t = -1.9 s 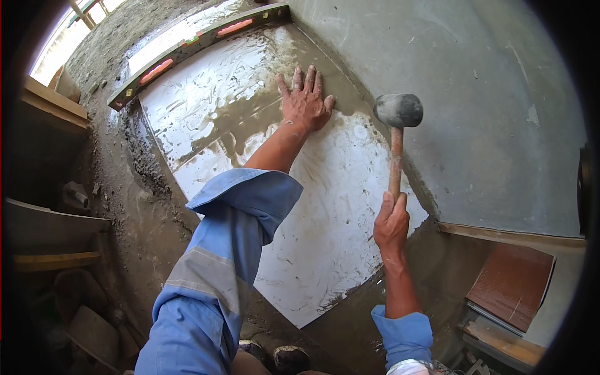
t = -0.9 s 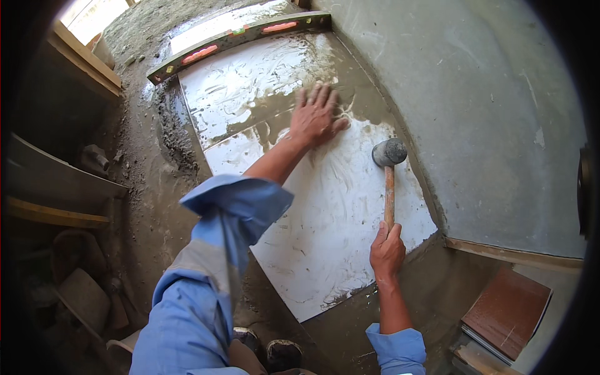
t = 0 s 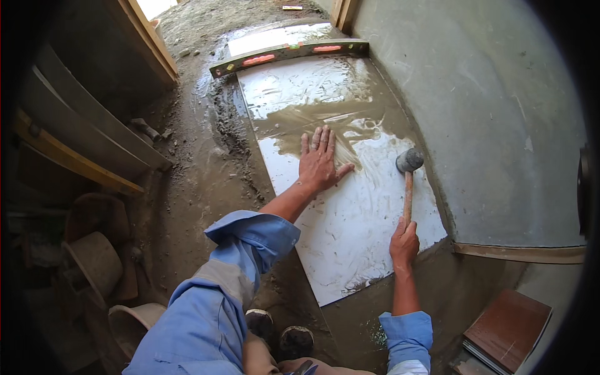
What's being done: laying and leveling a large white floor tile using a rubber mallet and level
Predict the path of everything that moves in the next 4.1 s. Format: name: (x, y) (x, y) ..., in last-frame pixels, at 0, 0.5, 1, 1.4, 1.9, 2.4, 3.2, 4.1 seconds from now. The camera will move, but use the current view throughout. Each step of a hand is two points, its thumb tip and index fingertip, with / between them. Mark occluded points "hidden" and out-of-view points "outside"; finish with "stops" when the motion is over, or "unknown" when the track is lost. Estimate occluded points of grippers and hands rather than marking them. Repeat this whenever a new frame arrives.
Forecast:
rubber mallet with wooden handle: (409, 179) (402, 149) (414, 231) (406, 235) (403, 234) (413, 233) (424, 259) (398, 276)
right hand: (401, 219)/(405, 229) (394, 194)/(395, 204) (402, 273)/(394, 279) (397, 275)/(396, 282) (391, 273)/(391, 280) (397, 274)/(392, 284) (399, 289)/(398, 293) (380, 307)/(383, 310)

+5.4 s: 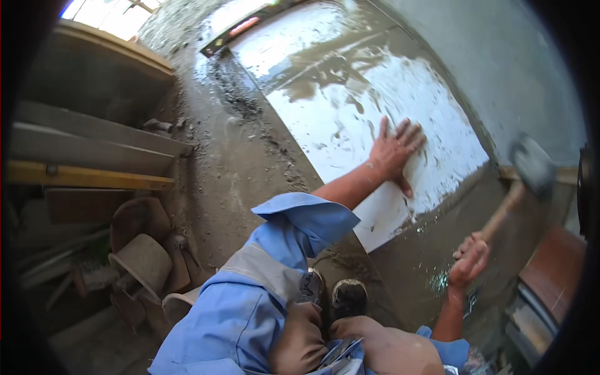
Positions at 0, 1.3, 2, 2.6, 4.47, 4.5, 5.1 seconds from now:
rubber mallet with wooden handle: (516, 190) (472, 233) (548, 183) (491, 144) (493, 149) (483, 140) (460, 133)
left hand: (403, 196)/(422, 134) (416, 166)/(420, 134) unknown
right hand: (474, 236)/(462, 232) (440, 257)/(438, 257) (499, 211)/(487, 203) (459, 181)/(455, 183) (453, 182)/(450, 185) (455, 182)/(451, 185) (445, 187)/(449, 192)

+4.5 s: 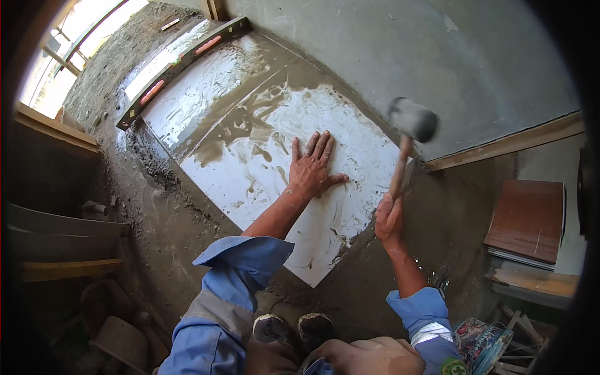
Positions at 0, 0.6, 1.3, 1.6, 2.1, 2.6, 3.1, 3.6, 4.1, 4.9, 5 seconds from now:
rubber mallet with wooden handle: (406, 145) (380, 146) (352, 116) (334, 123) (329, 111) (324, 111) (322, 109) (331, 111) (365, 102) (397, 103) (360, 113)
right hand: (386, 195)/(384, 198) (377, 204)/(383, 206) (364, 170)/(369, 173) (350, 176)/(359, 180) (349, 159)/(355, 163) (342, 160)/(351, 165) (341, 160)/(353, 165) (348, 162)/(356, 169) (350, 156)/(353, 164) (371, 166)/(367, 172) (371, 169)/(369, 175)

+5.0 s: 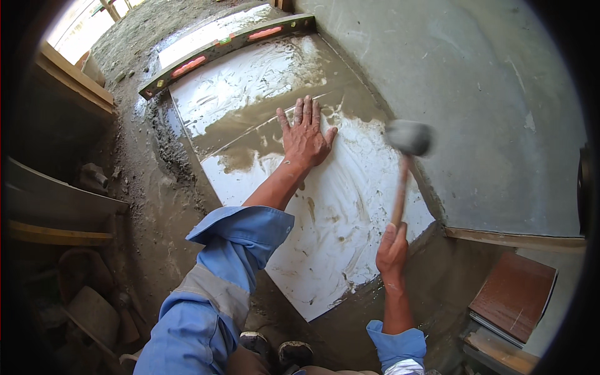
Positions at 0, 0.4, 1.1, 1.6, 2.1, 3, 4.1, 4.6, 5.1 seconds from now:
rubber mallet with wooden handle: (405, 164) (421, 167) (470, 215) (471, 219) (396, 187) (386, 172) (356, 57) outside outside
right hand: (398, 224)/(393, 228) (390, 224)/(392, 228) (432, 275)/(419, 275) (441, 268)/(428, 266) (393, 221)/(393, 231) (379, 211)/(383, 219) (354, 101)/(346, 116) outside/(259, 14) (236, 21)/(252, 35)

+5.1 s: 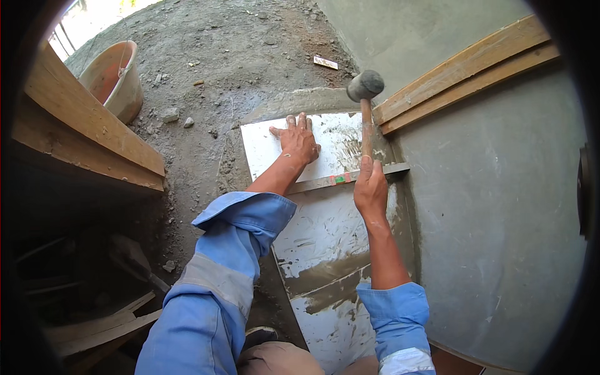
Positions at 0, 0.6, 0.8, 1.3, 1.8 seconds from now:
rubber mallet with wooden handle: (366, 109) (381, 112) (395, 112) (386, 118) (382, 120)
right hand: (360, 158)/(360, 172) (374, 158)/(369, 170) (388, 154)/(381, 168) (386, 152)/(387, 165) (381, 155)/(383, 168)

